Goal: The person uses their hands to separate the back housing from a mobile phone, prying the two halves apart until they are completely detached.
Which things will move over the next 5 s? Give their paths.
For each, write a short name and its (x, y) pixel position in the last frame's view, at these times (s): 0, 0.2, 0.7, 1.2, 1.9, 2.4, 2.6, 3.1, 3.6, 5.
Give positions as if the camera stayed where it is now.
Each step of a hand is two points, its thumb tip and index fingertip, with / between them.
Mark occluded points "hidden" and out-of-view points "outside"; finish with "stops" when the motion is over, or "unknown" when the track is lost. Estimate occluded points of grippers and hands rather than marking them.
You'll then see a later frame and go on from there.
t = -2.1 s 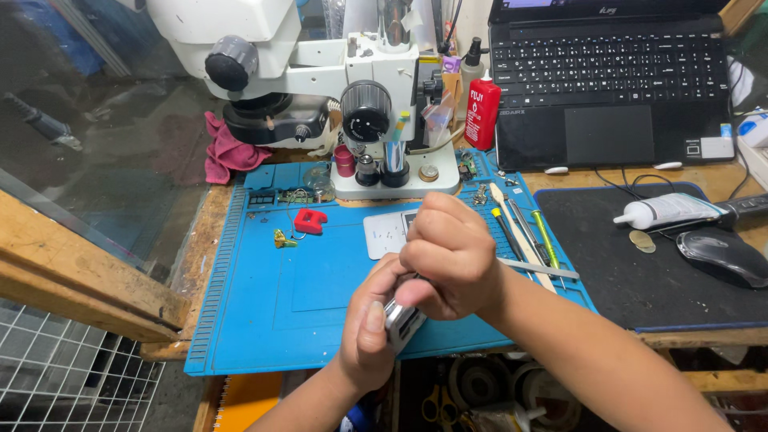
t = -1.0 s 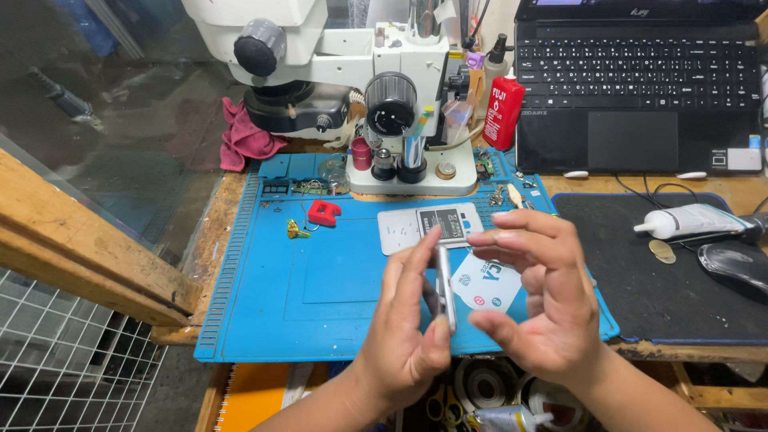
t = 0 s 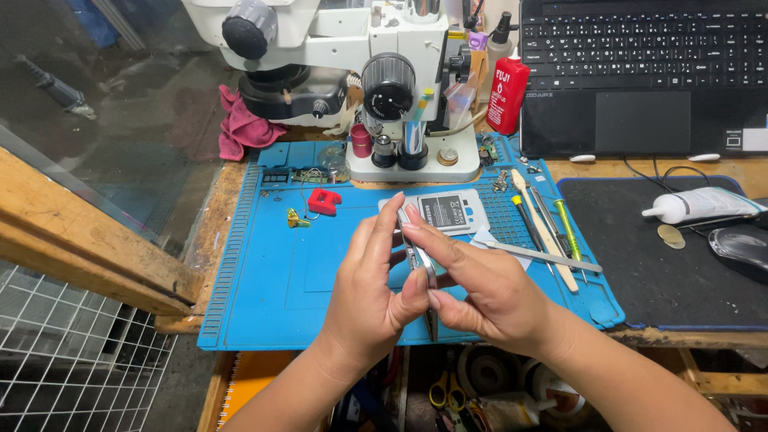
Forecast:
phone body with blue circuit board: (416, 264) (415, 266) (428, 252) (439, 252) (434, 273) (461, 281) (453, 284) (438, 292) (427, 297) (411, 283)
silver phone housing frame: (424, 264) (422, 266) (438, 249) (450, 253) (443, 273) (471, 281) (464, 287) (455, 301) (443, 309) (422, 292)
left hand: (433, 281)/(397, 195) (431, 284)/(394, 196) (447, 292)/(399, 192) (465, 287)/(417, 194) (450, 310)/(416, 211) (457, 323)/(466, 216) (449, 321)/(464, 226) (442, 321)/(464, 247) (438, 313)/(460, 251) (417, 303)/(451, 233)
right hand: (430, 300)/(414, 225) (428, 302)/(410, 228) (441, 285)/(429, 218) (450, 300)/(443, 230) (458, 326)/(442, 252) (491, 279)/(481, 275) (475, 280)/(468, 269) (468, 285)/(460, 274) (455, 296)/(463, 279) (444, 267)/(438, 255)

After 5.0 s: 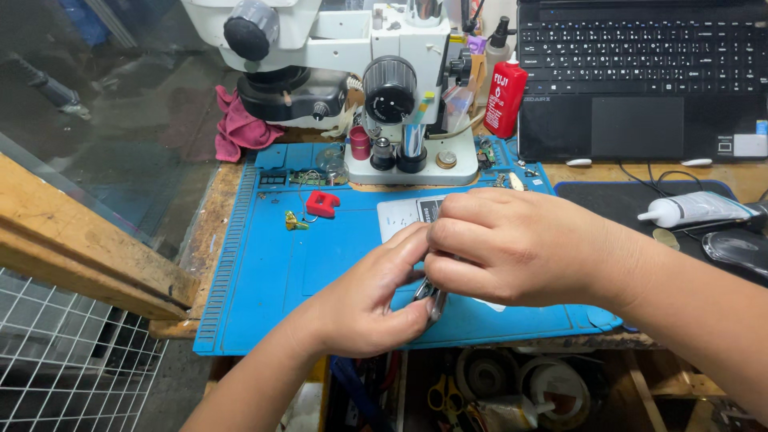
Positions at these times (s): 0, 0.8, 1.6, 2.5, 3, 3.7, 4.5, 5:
phone body with blue circuit board: (425, 290) (416, 289) (421, 290) (452, 307) (455, 313) (423, 269) (439, 271) (436, 279)
silver phone housing frame: (437, 300) (433, 310) (438, 307) (471, 312) (481, 322) (438, 286) (454, 287) (453, 293)
left hand: (431, 312)/(465, 240) (425, 304)/(458, 252) (433, 307)/(463, 257) (448, 333)/(464, 258) (463, 340)/(472, 275) (413, 293)/(448, 225) (438, 293)/(463, 232) (436, 300)/(463, 243)
right hand: (459, 275)/(454, 263) (454, 300)/(452, 283) (469, 294)/(449, 282) (479, 291)/(488, 262) (473, 285)/(500, 275) (471, 271)/(473, 238) (459, 278)/(459, 248) (455, 283)/(453, 258)

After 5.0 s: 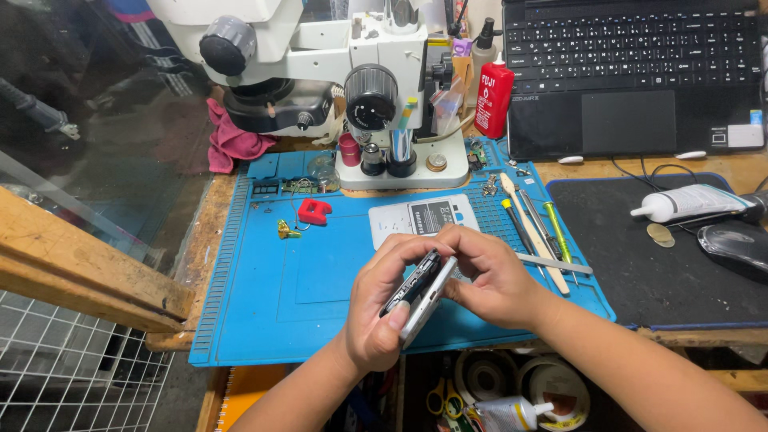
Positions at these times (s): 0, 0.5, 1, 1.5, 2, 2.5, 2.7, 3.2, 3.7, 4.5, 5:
phone body with blue circuit board: (412, 288) (394, 274) (385, 276) (379, 267) (392, 262) (380, 273) (372, 275) (354, 282) (321, 274) (262, 267) (254, 275)
silver phone housing frame: (428, 301) (414, 288) (416, 268) (411, 268) (414, 267) (441, 272) (446, 268) (459, 267) (460, 257) (486, 196) (425, 228)
left hand: (403, 311)/(437, 250) (398, 295)/(410, 233) (394, 296)/(387, 228) (379, 274)/(380, 216) (400, 292)/(393, 212) (402, 325)/(380, 225) (393, 323)/(369, 227) (378, 335)/(355, 233) (350, 318)/(319, 225) (281, 292)/(249, 210) (259, 306)/(256, 214)
right hand: (434, 290)/(431, 265) (424, 265)/(419, 252) (426, 239)/(418, 233) (417, 250)/(401, 227) (408, 334)/(417, 232) (432, 332)/(423, 239) (432, 327)/(430, 234) (442, 319)/(433, 231) (437, 305)/(437, 219) (527, 204)/(478, 199) (466, 196)/(422, 227)

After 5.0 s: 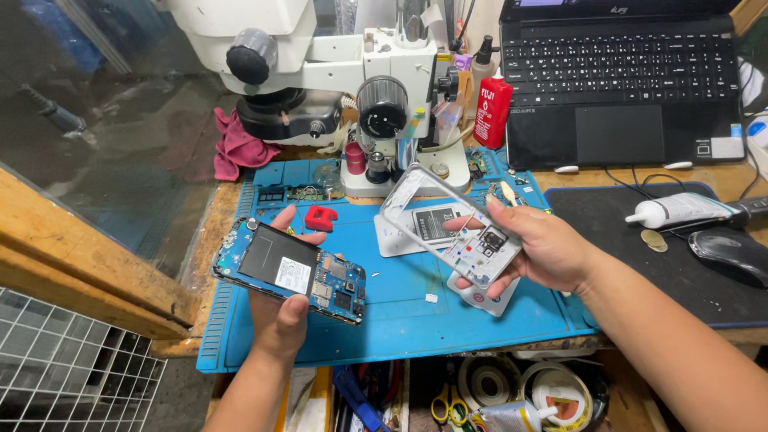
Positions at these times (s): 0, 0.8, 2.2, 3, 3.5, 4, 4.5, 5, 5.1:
phone body with blue circuit board: (290, 271) (281, 261) (290, 250) (293, 255) (279, 276) (301, 282) (321, 291) (398, 322) (403, 326)
silver phone housing frame: (451, 227) (437, 275) (452, 298) (470, 284) (389, 232) (336, 251) (306, 241) stops
left hand: (302, 299)/(287, 213) (291, 284)/(282, 207) (304, 272)/(290, 202) (301, 275)/(293, 202) (271, 296)/(289, 211) (284, 306)/(322, 216) (317, 325)/(341, 225) (405, 381)/(388, 281) (405, 377)/(390, 288)
right hand: (494, 195)/(446, 226) (473, 224)/(441, 270) (497, 252)/(458, 290) (518, 230)/(467, 273) (417, 212)/(393, 212) (331, 229)/(318, 205) (413, 280)/(391, 267) (440, 376)/(460, 284) (442, 361)/(470, 281)

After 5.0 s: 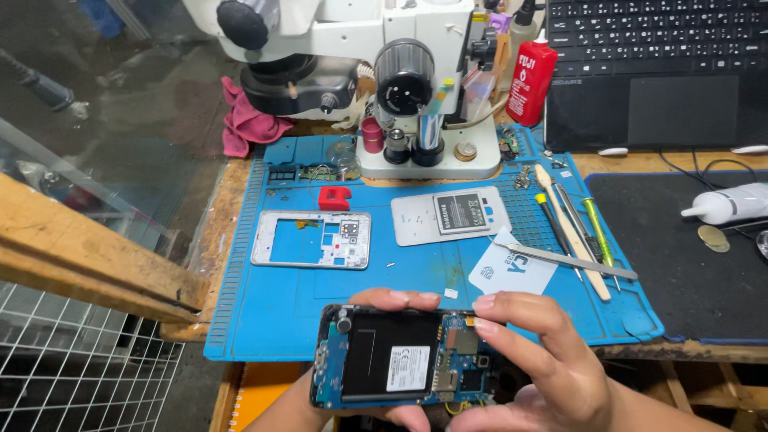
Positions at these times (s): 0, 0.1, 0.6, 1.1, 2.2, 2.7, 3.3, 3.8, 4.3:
phone body with blue circuit board: (408, 358) (414, 362) (423, 355) (427, 340) (434, 314) (359, 256) (346, 232) (317, 229) (304, 219)
white back cover with battery: (450, 216) (450, 216) (450, 216) (450, 216) (450, 216) (450, 216) (450, 216) (450, 216) (434, 221)
left hand: (414, 425)/(399, 303) (414, 421)/(401, 309) (434, 422)/(401, 309) (445, 379)/(430, 390) (387, 355)/(401, 261) (353, 295)/(320, 220) (355, 270)/(309, 205) (329, 264)/(276, 202) (319, 259)/(263, 199)
right hand: (455, 427)/(487, 325) (459, 407)/(499, 320) (477, 401)/(531, 302) (458, 370)/(435, 347) (445, 266)/(425, 258) (444, 307)/(451, 293) (393, 275)/(398, 270) (421, 201)/(422, 197) (420, 215)/(417, 197)

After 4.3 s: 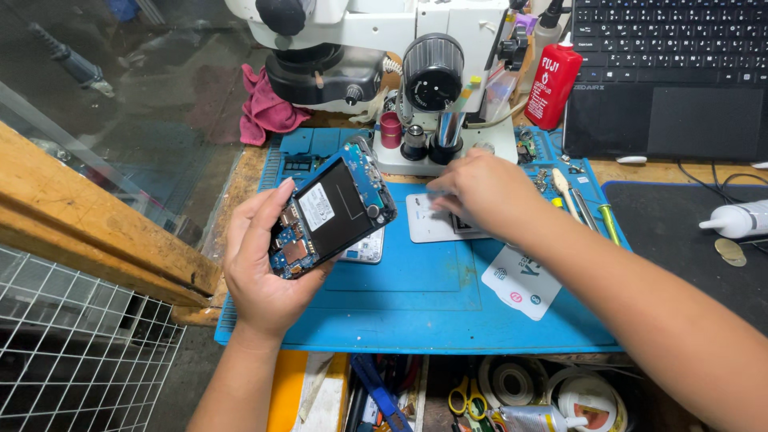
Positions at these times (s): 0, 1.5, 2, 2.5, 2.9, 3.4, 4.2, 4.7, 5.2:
phone body with blue circuit board: (326, 209) (423, 290) (449, 294) (452, 293) (460, 305) (451, 300) (448, 293) (456, 294) (457, 296)
white back cover with battery: (454, 218) (432, 203) stops
left hand: (338, 250)/(288, 186) (403, 330)/(402, 243) (436, 338)/(436, 254) (436, 329)/(438, 252) (444, 341)/(444, 262) (435, 341)/(435, 249) (421, 331)/(406, 212) (411, 335)/(409, 221) (403, 333)/(399, 217)
right hand: (437, 212)/(434, 194) (560, 296)/(549, 261) (541, 309)/(526, 282) (594, 419)/(580, 387) outside (537, 324)/(538, 275) (508, 333)/(518, 266) (516, 327)/(519, 263) (519, 326)/(523, 266)

